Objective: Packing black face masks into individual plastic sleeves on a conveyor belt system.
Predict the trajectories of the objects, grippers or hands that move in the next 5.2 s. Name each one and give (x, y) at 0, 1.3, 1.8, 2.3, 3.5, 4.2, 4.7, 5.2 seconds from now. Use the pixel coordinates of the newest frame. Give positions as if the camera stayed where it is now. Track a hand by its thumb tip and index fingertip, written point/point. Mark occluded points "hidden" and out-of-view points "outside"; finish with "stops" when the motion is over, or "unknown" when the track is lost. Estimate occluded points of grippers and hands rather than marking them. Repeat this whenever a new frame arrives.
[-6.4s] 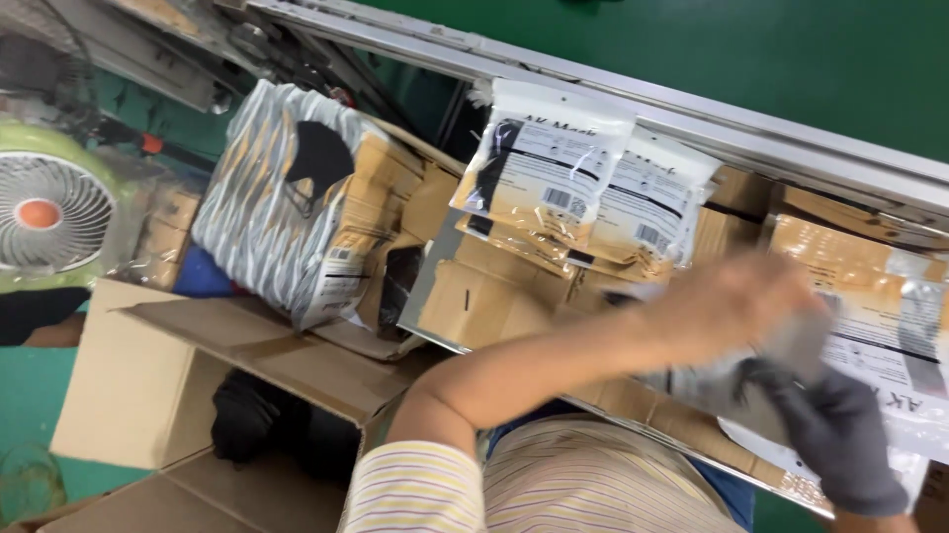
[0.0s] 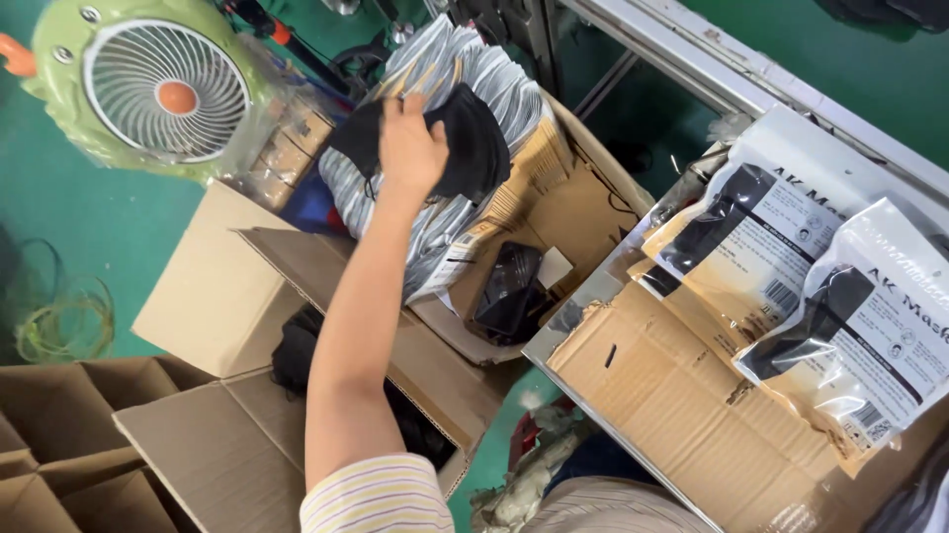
fanned pile of black masks: (460, 145) (450, 133) (452, 135) hidden (482, 154) stops
thin bunch of black masks: hidden hidden hidden (541, 14) outside hidden hidden hidden
left hand: (447, 137)/(421, 99) (459, 151)/(436, 145) (453, 150)/(434, 146) (546, 51)/(534, 32) outside outside outside outside

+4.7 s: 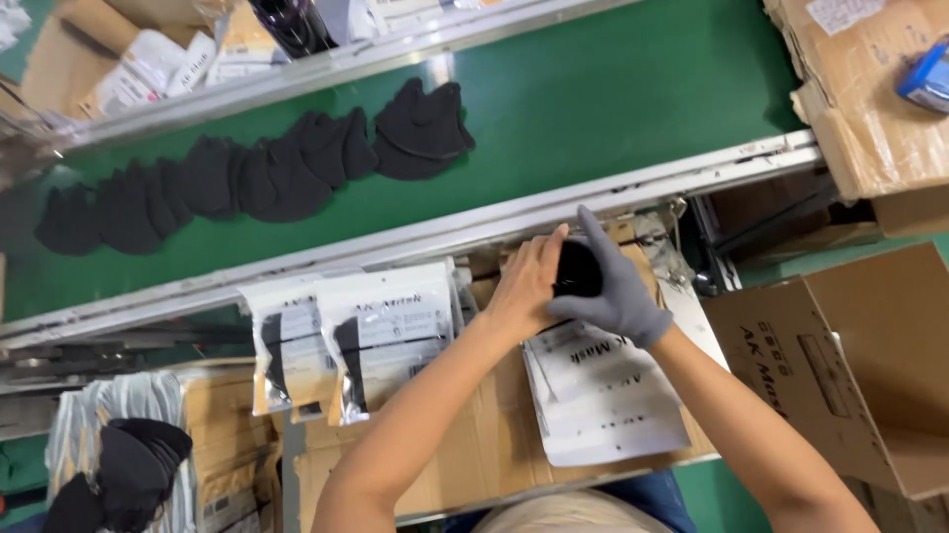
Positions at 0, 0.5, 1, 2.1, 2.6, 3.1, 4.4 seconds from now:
stack of black masks: (577, 269) (577, 280) (580, 282) (648, 366) (669, 334) hidden hidden
AK Mask plastic sleeve: (590, 348) (590, 348) (590, 348) (576, 308) (600, 344) (517, 448) (301, 339)
left hand: (562, 315)/(555, 229) (569, 312)/(552, 233) (582, 309)/(557, 229) (599, 317)/(597, 319) (638, 397)/(639, 353) (607, 450)/(616, 450) (340, 231)/(297, 187)
right hand: (561, 314)/(593, 211) (578, 326)/(578, 246) (575, 318)/(574, 255) (655, 362)/(643, 342) (641, 386)/(635, 366) (593, 471)/(585, 439) (659, 150)/(681, 140)

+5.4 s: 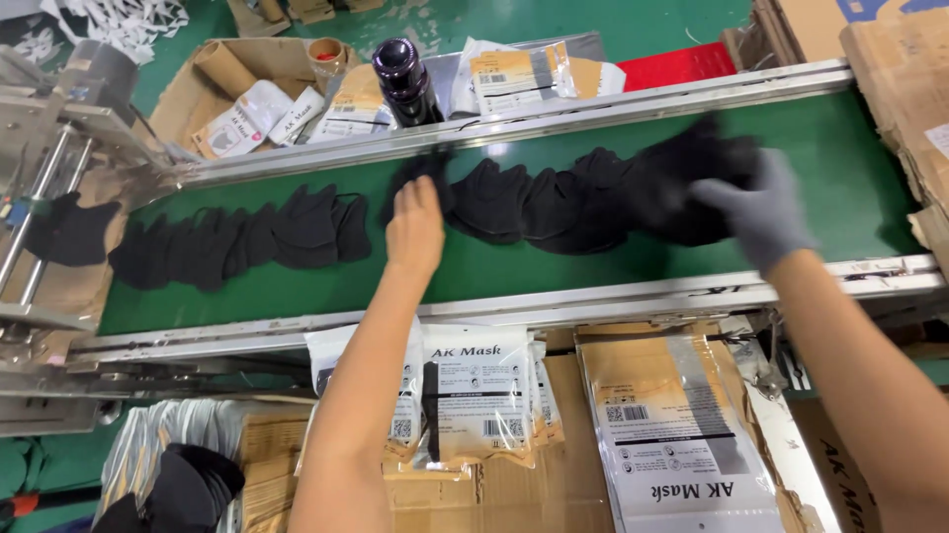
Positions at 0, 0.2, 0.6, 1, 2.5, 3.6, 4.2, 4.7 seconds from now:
stack of black masks: (623, 192) (559, 197) (539, 212) (655, 289) (717, 425) (689, 507) outside hidden
AK Mask plastic sleeve: (667, 429) (667, 429) (667, 429) (667, 429) (667, 429) (656, 459) outside outside
left hand: (438, 217)/(433, 182) (532, 242)/(514, 183) (513, 241)/(517, 198) (601, 324)/(608, 272) outside/(701, 504) (685, 501)/(700, 458) outside (682, 493)/(673, 482)
right hand: (693, 187)/(719, 153) (590, 206)/(640, 156) (571, 222)/(589, 187) (667, 301)/(670, 242) (733, 465)/(724, 409) (704, 497)/(684, 471) outside (667, 519)/(659, 492)

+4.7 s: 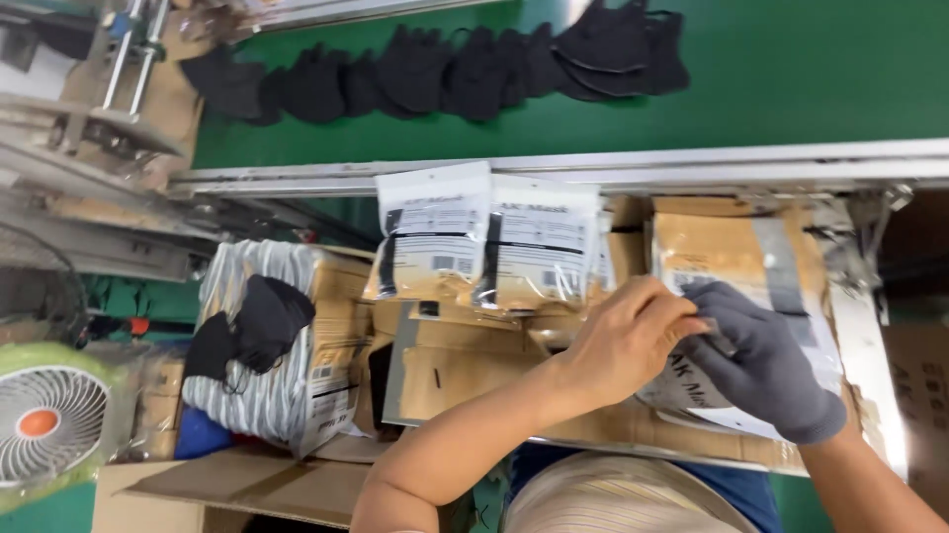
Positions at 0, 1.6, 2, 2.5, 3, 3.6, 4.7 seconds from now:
AK Mask plastic sleeve: (667, 370) (492, 257) stops
stack of black masks: (534, 62) (534, 62) (607, 33) (754, 87) (748, 210) (731, 248) (815, 241)
left hand: (693, 327)/(686, 315) (441, 127)/(436, 72) (543, 68)/(533, 30) (599, 70)/(605, 14) (713, 238)/(642, 126) (681, 299)/(708, 199) (725, 350)/(750, 333)
right hand: (675, 354)/(672, 330) (850, 163)/(852, 177) (852, 11)/(919, 42) (777, 108)/(817, 84) (755, 248)/(790, 196) (690, 287)/(704, 234) (803, 288)/(817, 212)

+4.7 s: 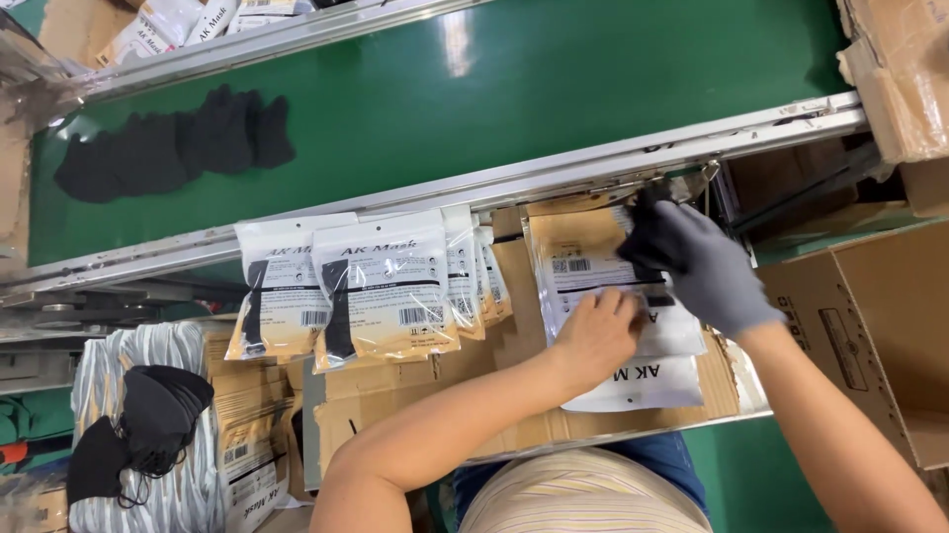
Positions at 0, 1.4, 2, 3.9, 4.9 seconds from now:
fanned pile of black masks: (163, 410) (163, 410) (163, 410) (146, 429) (127, 433)
AK Mask plastic sleeve: (605, 278) (548, 411) (515, 404) (357, 307) (357, 307)
left hand: (620, 340)/(636, 319) (647, 435)/(641, 431) (501, 375)/(501, 364) (179, 420)/(162, 427) (157, 430)/(161, 437)
right hand: (665, 272)/(660, 206) (625, 430)/(611, 407) (580, 406)/(568, 387) unknown

